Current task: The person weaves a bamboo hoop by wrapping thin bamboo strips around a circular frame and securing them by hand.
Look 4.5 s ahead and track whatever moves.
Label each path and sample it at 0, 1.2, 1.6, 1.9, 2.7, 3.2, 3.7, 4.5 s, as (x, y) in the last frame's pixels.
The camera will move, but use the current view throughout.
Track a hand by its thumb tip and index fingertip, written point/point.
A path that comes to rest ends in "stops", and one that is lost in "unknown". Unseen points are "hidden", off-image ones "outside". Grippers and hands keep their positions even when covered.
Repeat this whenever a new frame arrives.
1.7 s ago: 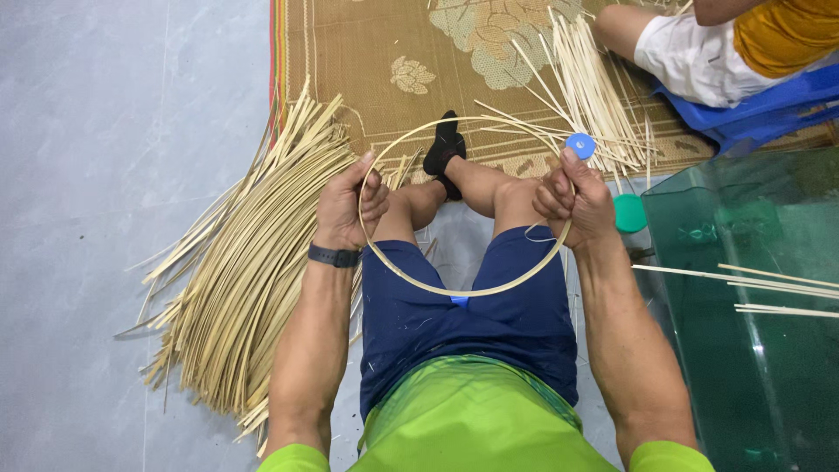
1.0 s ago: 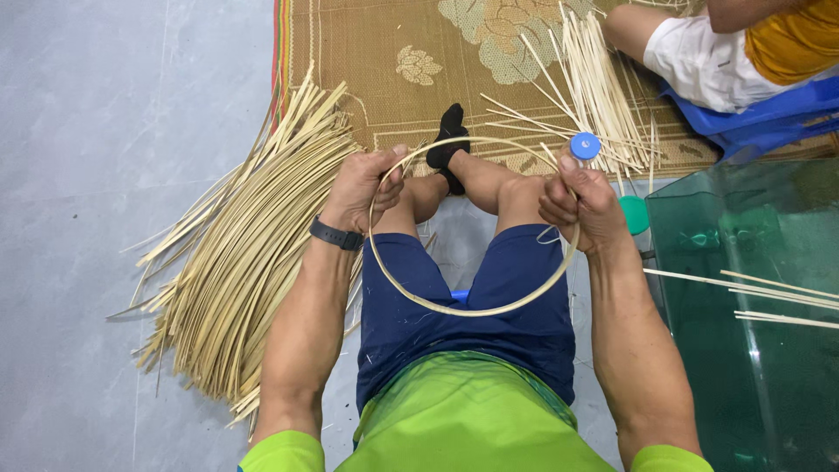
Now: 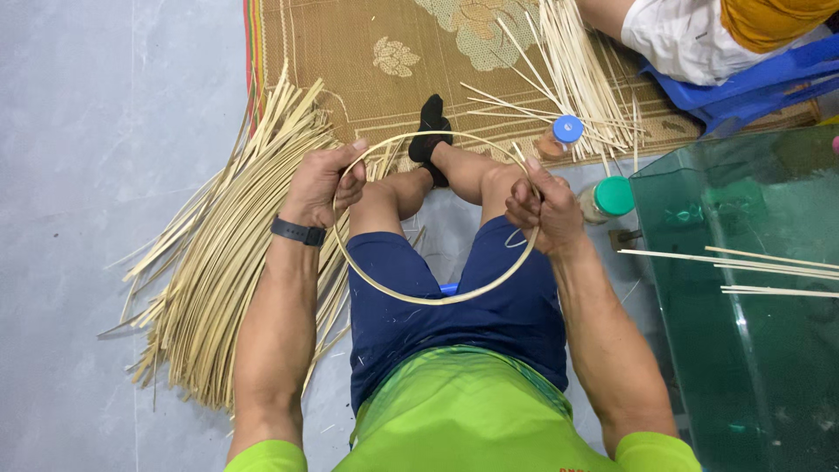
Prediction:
bamboo hoop: (437, 218) hidden outside stops
bamboo hoop strip: hidden hidden (302, 221) (442, 198) (485, 272) (437, 253) (439, 255) (461, 198)
thin bamboo binding strip: (527, 190) (531, 252) (525, 240) (529, 192) (693, 212) (516, 231) (513, 235) (494, 227)
left hand: (360, 141)/(357, 172) (313, 254)/(297, 238) (295, 237)/(294, 223) (387, 231)/(400, 212) (231, 216)/(233, 211) (439, 204)/(436, 219) (454, 223)/(440, 236) (436, 223)/(443, 229)
right hand: (538, 158)/(524, 197) (526, 247)/(530, 253) (522, 237)/(522, 235) (515, 195)/(526, 166) (689, 184)/(713, 165) (491, 228)/(441, 222) (479, 236)/(464, 225) (510, 227)/(510, 233)

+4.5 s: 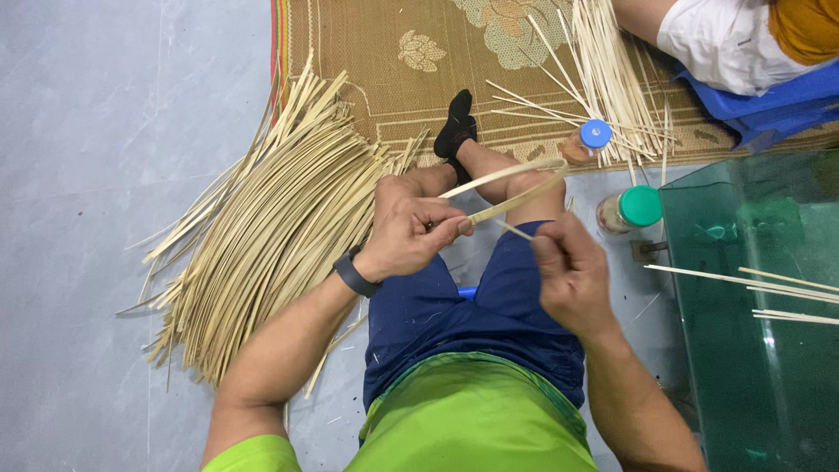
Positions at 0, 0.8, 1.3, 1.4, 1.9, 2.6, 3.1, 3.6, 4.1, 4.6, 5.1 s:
bamboo hoop strip: (488, 199) (470, 198) (471, 206) (473, 205) (479, 209) (511, 243) (446, 187) (551, 263) (456, 183) (474, 213) (442, 179)
thin bamboo binding strip: (522, 233) (497, 251) (458, 209) (479, 207) (483, 200) (544, 226) (394, 172) (512, 248) (442, 288) (400, 198) (488, 165)
left hand: (460, 225)/(466, 231) (448, 228)/(451, 239) (447, 232)/(455, 234) (452, 233)/(459, 232) (455, 237)/(463, 236) (482, 272)/(488, 279) (455, 238)/(463, 229) (508, 298)/(515, 300) (451, 237)/(464, 222) (475, 267)/(484, 265) (423, 227)/(414, 208)
right hand: (539, 234)/(538, 240) (477, 239)/(476, 241) (481, 221)/(487, 204) (478, 217)/(474, 214) (481, 214)/(491, 225) (521, 208)/(522, 230) (469, 239)/(468, 231) (483, 233)/(477, 239) (462, 263)/(461, 257) (479, 223)/(469, 226) (429, 217)/(418, 220)

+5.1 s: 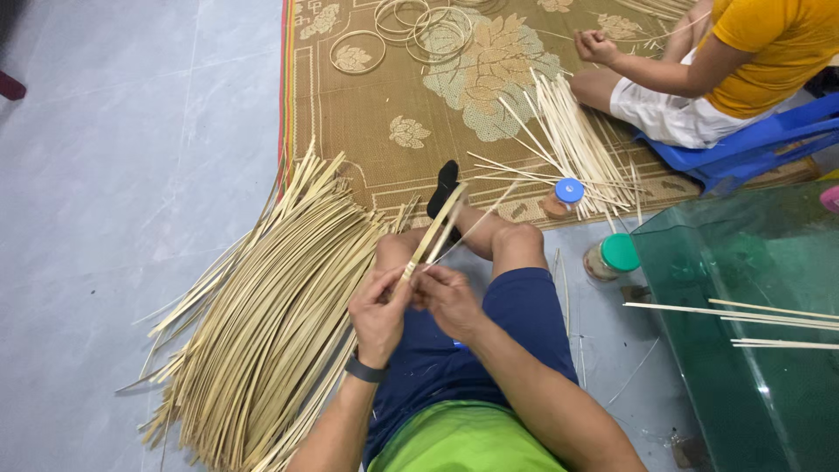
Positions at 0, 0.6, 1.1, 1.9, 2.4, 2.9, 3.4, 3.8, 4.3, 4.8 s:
bamboo hoop strip: (430, 243) (446, 379) (368, 345) (385, 365) (414, 370) (480, 282) (475, 268) (554, 322) (538, 312) (499, 326)
thin bamboo binding strip: (469, 229) (413, 296) (413, 290) (413, 271) (400, 281) (480, 311) (443, 278) (490, 250) (500, 238) (437, 297)
left hand: (415, 284)/(407, 268) (408, 316)/(409, 315) (408, 292)/(414, 293) (422, 297)/(427, 298) (429, 288)/(423, 303) (445, 271)/(445, 268) (416, 262)/(414, 252) (499, 286)/(489, 289) (476, 277)/(474, 280) (446, 264)/(455, 269)
right hand: (421, 277)/(411, 280) (408, 299)/(410, 290) (429, 296)/(428, 281) (435, 291)/(441, 287) (436, 307)/(433, 300) (464, 276)/(459, 298) (462, 298)/(459, 308) (488, 176)/(484, 204) (512, 177)/(510, 198) (460, 283)/(459, 257)

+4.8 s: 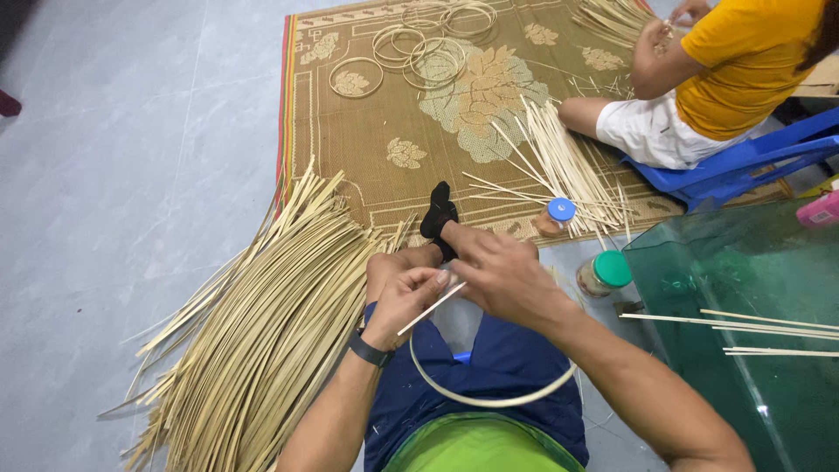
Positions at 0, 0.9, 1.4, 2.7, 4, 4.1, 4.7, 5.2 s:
bamboo hoop strip: (494, 334) (482, 345) (482, 338) (452, 285) (439, 287) (429, 287) (461, 26) (461, 26)
thin bamboo binding strip: (435, 305) (451, 279) (452, 269) (524, 243) (491, 219) (497, 246) (512, 252) (494, 279)
left hand: (441, 276)/(450, 281) (416, 255)/(419, 302) (418, 279)/(422, 306) (364, 269)/(374, 290) (352, 248)/(364, 264) (347, 255)/(362, 270) (336, 310)/(320, 306) (324, 329)/(302, 316)
right hand: (457, 291)/(456, 266) (428, 290)/(444, 289) (465, 272)/(495, 272) (542, 256)/(516, 264) (497, 227)/(509, 259) (488, 228)/(477, 254) (496, 243)/(511, 253) (507, 279)/(516, 282)

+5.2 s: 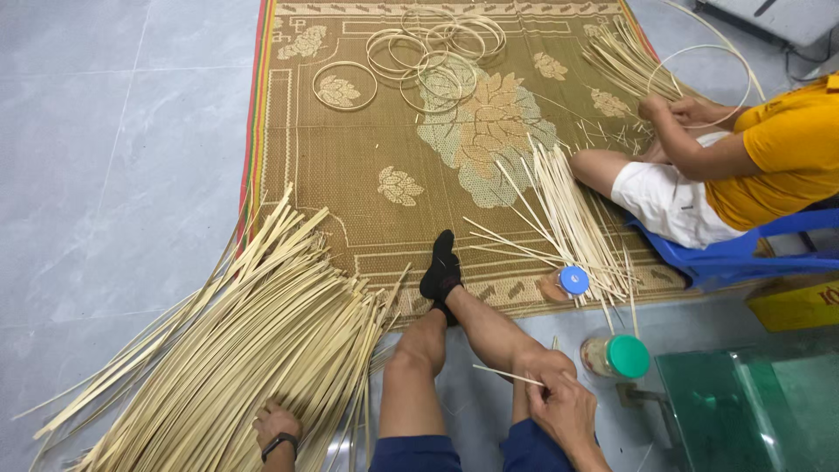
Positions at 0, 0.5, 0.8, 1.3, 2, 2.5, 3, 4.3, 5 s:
bamboo hoop strip: hidden (295, 395) (332, 412) outside outside outside outside (551, 393) (565, 425)
thin bamboo binding strip: (514, 376) (543, 387) (619, 406) outside outside outside outside (562, 466) (549, 460)
left hand: (293, 414)/(264, 394) (295, 387)/(293, 375) (351, 395)/(354, 376) outside outside outside outside (507, 468)/(519, 439) outside/(527, 467)
right hand: (530, 380)/(540, 383) (536, 379)/(545, 387) (572, 401)/(559, 374) outside (620, 465)/(627, 455) outside outside outside (551, 458)/(544, 451)

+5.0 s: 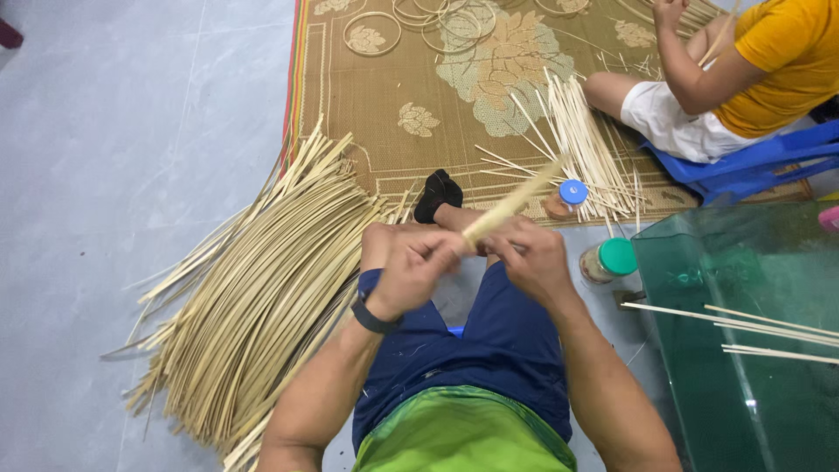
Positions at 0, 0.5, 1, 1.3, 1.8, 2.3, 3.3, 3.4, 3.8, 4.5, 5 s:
bamboo hoop strip: (498, 216) (449, 240) (522, 276) (503, 277) (473, 218) (438, 217) (463, 203) (467, 207) (378, 186) (451, 251) (438, 233)
thin bamboo binding strip: (488, 245) (410, 202) (534, 252) (472, 217) (458, 267) (418, 271) (395, 261) (393, 260) (290, 238) (451, 258) (413, 263)
left hand: (458, 244)/(470, 249) (458, 271)/(461, 271) (481, 304)/(489, 312) (477, 310)/(484, 309) (436, 251)/(447, 253) (451, 268)/(459, 256) (457, 270)/(469, 273) (451, 272)/(470, 274) (367, 234)/(380, 228) (418, 271)/(425, 257) (387, 280)/(378, 270)
right hand: (487, 240)/(486, 242) (482, 276)/(491, 248) (519, 248)/(521, 278) (476, 246)/(464, 248) (483, 289)/(474, 291) (467, 281)/(470, 273) (459, 283)/(472, 267) (467, 274)/(469, 268) (565, 262)/(557, 257) (441, 274)/(434, 277) (394, 271)/(380, 272)

